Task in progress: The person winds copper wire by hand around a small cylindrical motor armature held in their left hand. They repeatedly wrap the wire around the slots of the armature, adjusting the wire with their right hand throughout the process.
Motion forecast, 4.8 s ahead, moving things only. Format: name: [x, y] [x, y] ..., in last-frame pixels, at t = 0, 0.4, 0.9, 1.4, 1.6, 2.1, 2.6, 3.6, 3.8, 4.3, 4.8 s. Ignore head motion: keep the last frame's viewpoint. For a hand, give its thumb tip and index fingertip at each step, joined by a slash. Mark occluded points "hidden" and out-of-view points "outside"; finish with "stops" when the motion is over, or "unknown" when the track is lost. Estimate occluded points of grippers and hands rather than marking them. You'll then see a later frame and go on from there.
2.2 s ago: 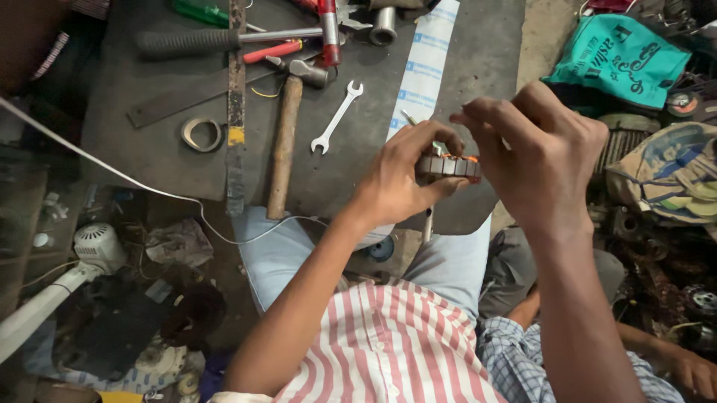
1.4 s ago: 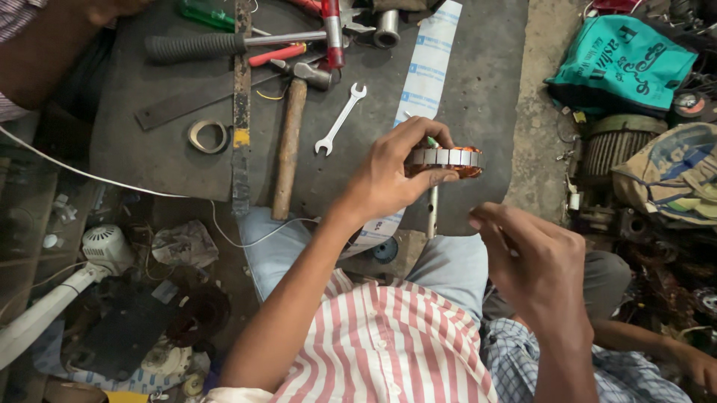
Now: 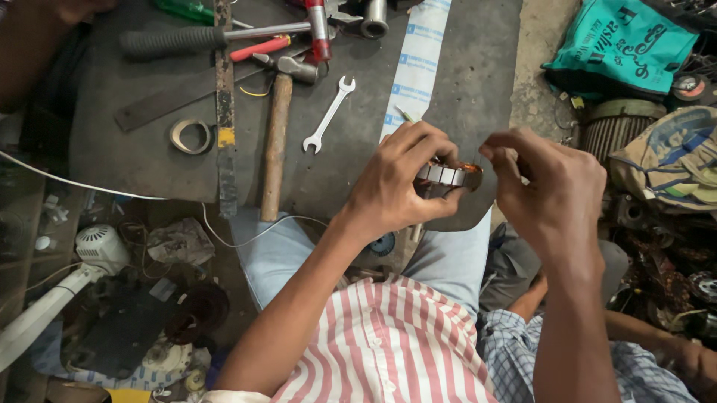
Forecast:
left hand: [455, 193]/[448, 159] [455, 195]/[446, 164] [459, 208]/[450, 147] [458, 205]/[452, 169] [458, 194]/[445, 165] [453, 193]/[450, 159] [453, 192]/[452, 154] [462, 195]/[452, 158] [463, 199]/[447, 151] [456, 201]/[450, 153] [451, 204]/[451, 148]
right hand: [494, 149]/[491, 144] [489, 145]/[487, 141] [462, 136]/[458, 126] [483, 143]/[476, 142] [502, 200]/[494, 194] [474, 242]/[466, 226] [503, 229]/[483, 201] [496, 153]/[500, 146] [480, 147]/[477, 136] [456, 144]/[463, 132] [452, 146]/[464, 138]

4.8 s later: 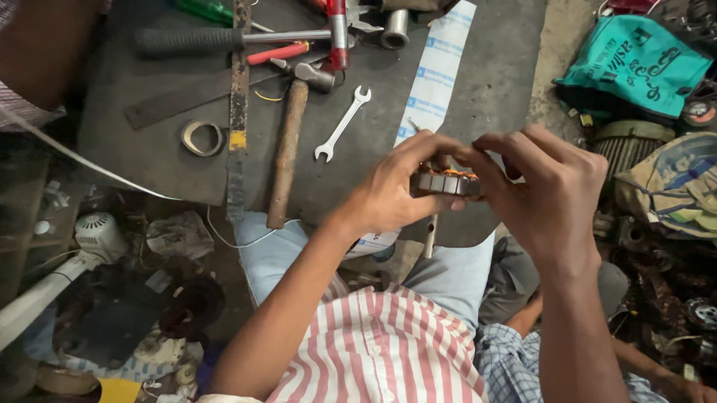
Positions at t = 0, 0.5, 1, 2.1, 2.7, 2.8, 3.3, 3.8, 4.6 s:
copper-wound motor armature with shaft: [447, 184] [447, 194] [449, 195] [428, 198] [428, 196] [433, 192] [444, 180] [449, 174] [454, 167]
left hand: [461, 207]/[465, 151] [458, 225]/[461, 156] [459, 223]/[444, 159] [422, 198]/[439, 180] [442, 225]/[445, 187] [446, 214]/[447, 181] [449, 198]/[450, 166] [448, 195]/[453, 165] [455, 193]/[458, 157]
right hand: [467, 149]/[479, 141] [467, 154]/[485, 152] [473, 157]/[486, 152] [452, 183]/[451, 173] [476, 207]/[484, 200] [471, 212]/[476, 201] [480, 209]/[486, 192] [483, 207]/[489, 202] [468, 240]/[472, 233]

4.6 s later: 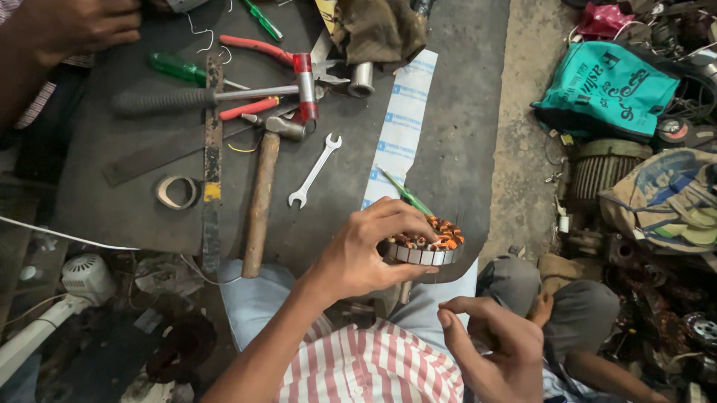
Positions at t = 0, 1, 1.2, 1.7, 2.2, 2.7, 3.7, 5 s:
copper-wound motor armature with shaft: [426, 246] [426, 240] [426, 239] [425, 239] [432, 249] [431, 252] [429, 251] [420, 263]
left hand: [428, 273]/[429, 237] [427, 266]/[431, 236] [431, 262]/[430, 227] [428, 263]/[439, 232] [419, 270]/[448, 240] [430, 268]/[443, 242] [436, 266]/[436, 237] [436, 292]/[436, 240]
right hand: [446, 316]/[450, 308] [450, 299]/[455, 290] [438, 299]/[442, 286] [443, 299]/[440, 278] [468, 290]/[461, 266] [462, 288]/[456, 268] [471, 253]/[477, 243] [438, 224]/[452, 220]

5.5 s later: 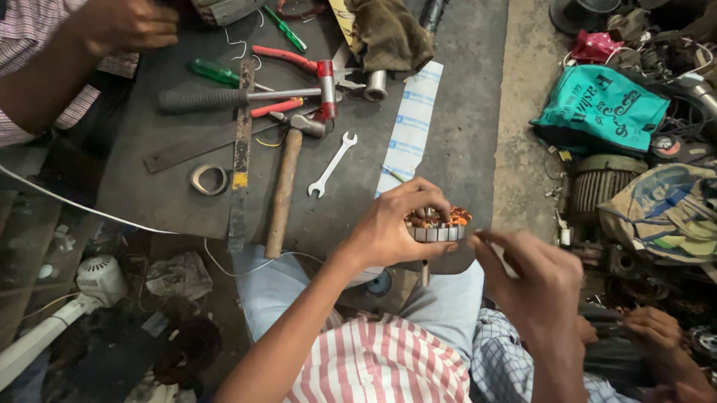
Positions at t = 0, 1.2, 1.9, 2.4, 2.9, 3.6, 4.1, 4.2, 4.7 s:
copper-wound motor armature with shaft: [435, 228] [442, 224] [445, 223] [443, 211] [448, 213] [448, 220] [443, 221] [441, 220] [437, 224]
left hand: [452, 250]/[444, 215] [454, 250]/[457, 219] [447, 248]/[452, 218] [449, 229]/[443, 197] [442, 231]/[452, 196] [453, 234]/[451, 204] [453, 235]/[450, 205] [454, 236]/[448, 203] [454, 243]/[451, 197]
right hand: [474, 243]/[483, 234] [464, 272]/[463, 257] [468, 277]/[467, 260] [466, 270]/[456, 240] [477, 266]/[462, 233] [496, 234]/[501, 225] [475, 197]/[474, 188] [469, 193]/[467, 185] [446, 172]/[464, 167]

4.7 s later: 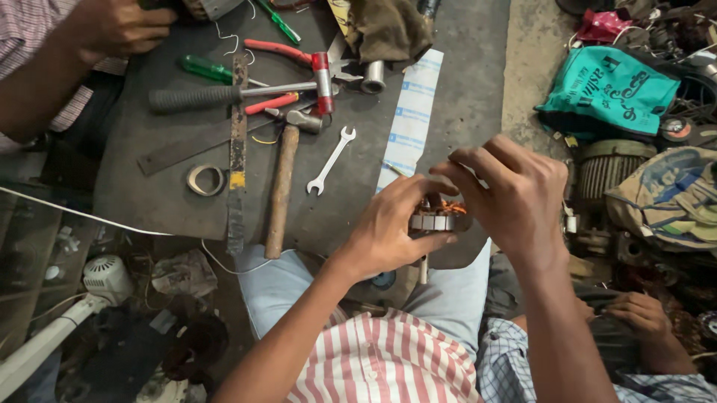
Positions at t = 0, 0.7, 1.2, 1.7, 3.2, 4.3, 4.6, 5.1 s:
copper-wound motor armature with shaft: [432, 219] [428, 206] [429, 206] [426, 206] [428, 205] [436, 225] [432, 223] [431, 218]
left hand: [451, 238]/[447, 191] [441, 224]/[425, 193] [443, 222]/[430, 189] [441, 221]/[431, 186] [440, 226]/[444, 192] [445, 246]/[443, 194] [442, 246]/[441, 198] [441, 237]/[435, 206]
right hand: [440, 166]/[458, 160] [474, 230]/[483, 222] [434, 256]/[433, 241] [453, 241]/[452, 227] [483, 238]/[470, 214] [456, 188]/[471, 180] [449, 192]/[467, 180] [463, 247]/[464, 232]

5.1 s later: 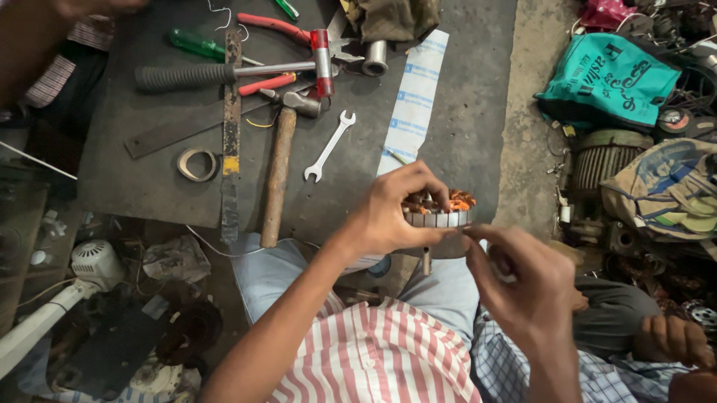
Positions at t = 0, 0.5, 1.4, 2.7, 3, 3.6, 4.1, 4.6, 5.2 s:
copper-wound motor armature with shaft: [437, 214] [434, 200] [442, 199] [432, 207] [433, 225] [437, 227] [435, 220] [435, 211] [439, 199]
left hand: [448, 234]/[442, 201] [439, 217]/[434, 184] [446, 215]/[446, 183] [442, 226]/[439, 178] [444, 246]/[454, 196] [443, 256]/[446, 226] [435, 239]/[444, 208] [435, 230]/[451, 197] [441, 209]/[443, 179]
right hand: [471, 245]/[472, 230] [465, 243]/[456, 220] [482, 238]/[482, 222] [461, 184]/[472, 172] [456, 212]/[464, 198] [465, 239]/[475, 229] [455, 257]/[454, 239] [454, 249]/[451, 228] [469, 247]/[472, 232]

